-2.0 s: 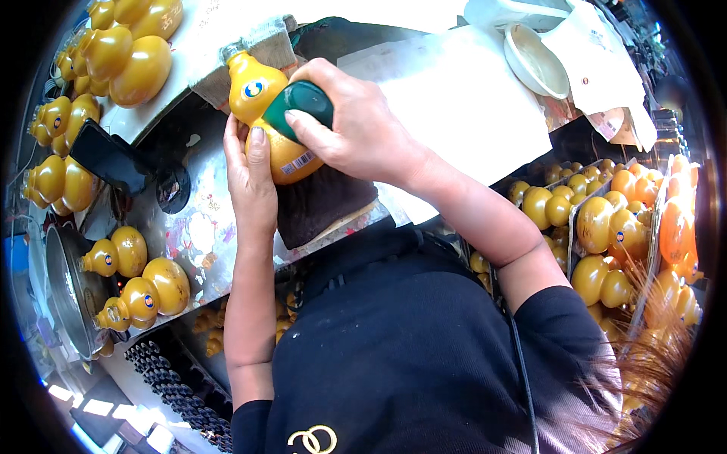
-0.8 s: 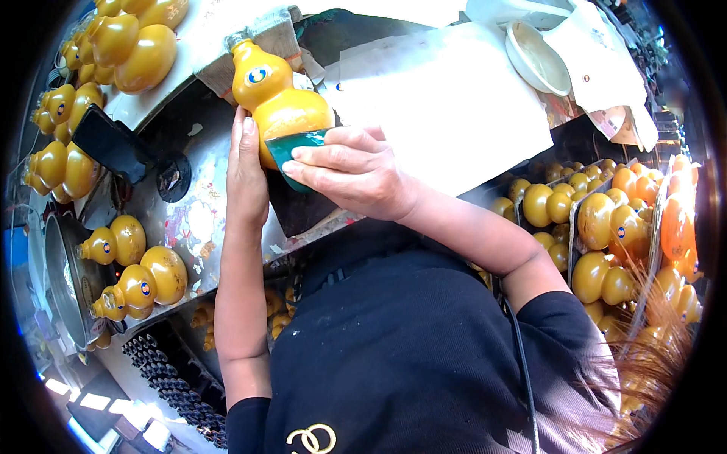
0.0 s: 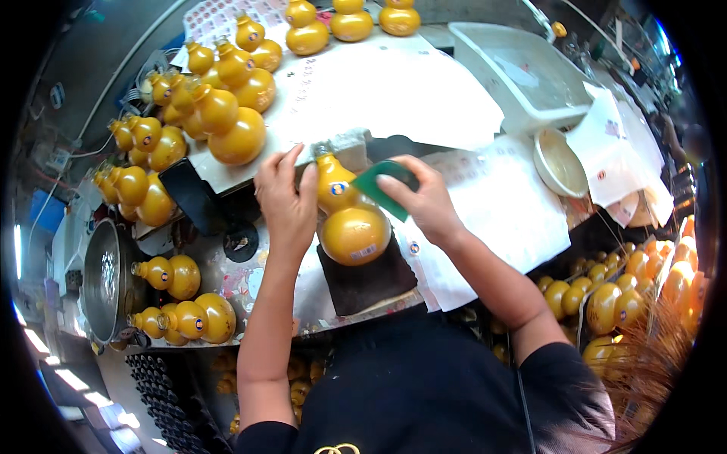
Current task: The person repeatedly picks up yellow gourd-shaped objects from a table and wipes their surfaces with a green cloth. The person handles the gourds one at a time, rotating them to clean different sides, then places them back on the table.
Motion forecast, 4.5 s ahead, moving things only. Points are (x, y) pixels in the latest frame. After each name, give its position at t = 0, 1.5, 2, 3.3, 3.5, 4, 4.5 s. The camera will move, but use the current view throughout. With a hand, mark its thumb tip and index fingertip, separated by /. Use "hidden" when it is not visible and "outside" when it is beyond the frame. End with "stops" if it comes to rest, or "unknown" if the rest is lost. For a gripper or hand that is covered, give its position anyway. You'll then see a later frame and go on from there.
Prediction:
green plastic scraper: (384, 185) (390, 268) (381, 295) (443, 290) (464, 288) (462, 275) (451, 280)
yellow gourd-shaped bottle: hidden hidden (229, 360) (83, 301) (101, 278) (104, 271) (104, 297)
left hand: (311, 171)/(303, 150) (226, 381)/(223, 380) (214, 362)/(215, 359) (75, 317)/(69, 312) (94, 288)/(90, 281) (109, 283)/(109, 276) (100, 290)/(96, 284)
right hand: (384, 181)/(384, 173) (353, 222)/(373, 256) (363, 248)/(359, 271) (438, 239)/(427, 265) (463, 237)/(450, 261) (459, 227)/(447, 249) (445, 236)/(438, 254)

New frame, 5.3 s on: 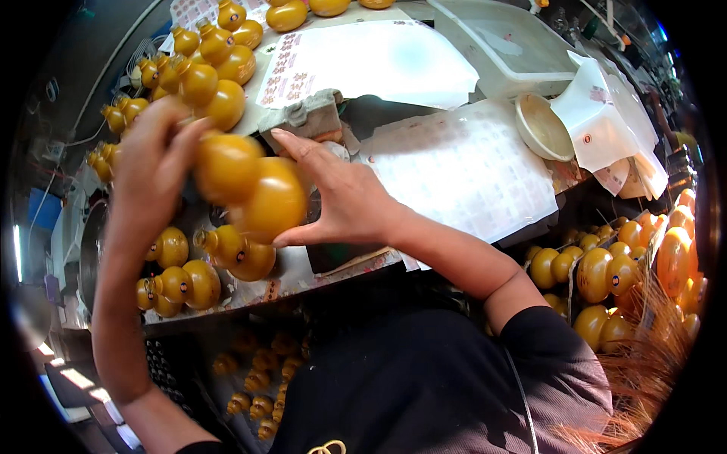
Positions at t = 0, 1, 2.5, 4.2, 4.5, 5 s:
green plastic scraper: hidden (365, 215) (469, 280) (361, 184) (350, 196) (365, 185)
yellow gourd-shaped bottle: (241, 252) (242, 190) stops
yellow gourd-shaped bottle: (250, 185) (308, 171) (312, 171) (319, 176) stops
small round blue sticker: hidden hidden (455, 250) (310, 141) (304, 150) (305, 150)
left hand: (193, 127)/(180, 124) (221, 168)/(217, 158) (282, 226)/(284, 217) (288, 153)/(310, 148) (291, 154)/(307, 149) (298, 152)/(308, 144)
right hand: (287, 237)/(284, 143) (318, 199)/(319, 163) (458, 249)/(456, 252) (320, 142)/(322, 145) (313, 153)/(320, 152) (311, 146)/(320, 144)

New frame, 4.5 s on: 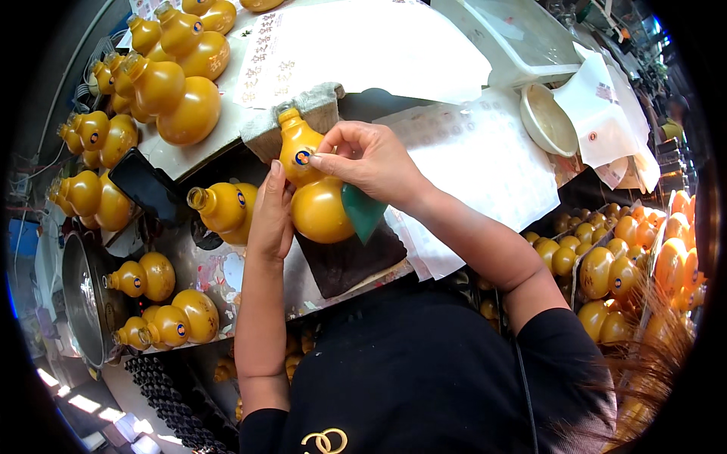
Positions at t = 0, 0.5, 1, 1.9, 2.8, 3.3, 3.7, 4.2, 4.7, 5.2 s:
green plastic scraper: (362, 211) (374, 193) (375, 191) (370, 193) (371, 194) (374, 193) (361, 154) (309, 122) stops
left hand: (285, 160)/(302, 152) (294, 159)/(303, 146) (291, 158)/(304, 146) (295, 156)/(305, 146) (287, 148)/(306, 145) (285, 150)/(305, 145) (301, 158)/(307, 147) (311, 166)/(307, 146) (290, 142)/(307, 141) (283, 145)/(305, 140)
right hand: (315, 162)/(322, 158) (311, 152)/(317, 145) (312, 155)/(314, 149) (307, 155)/(318, 149) (307, 151)/(316, 151) (314, 152)/(318, 149) (354, 113)/(339, 130) (299, 120)/(297, 105) (305, 115)/(309, 96) (308, 118)/(311, 96)

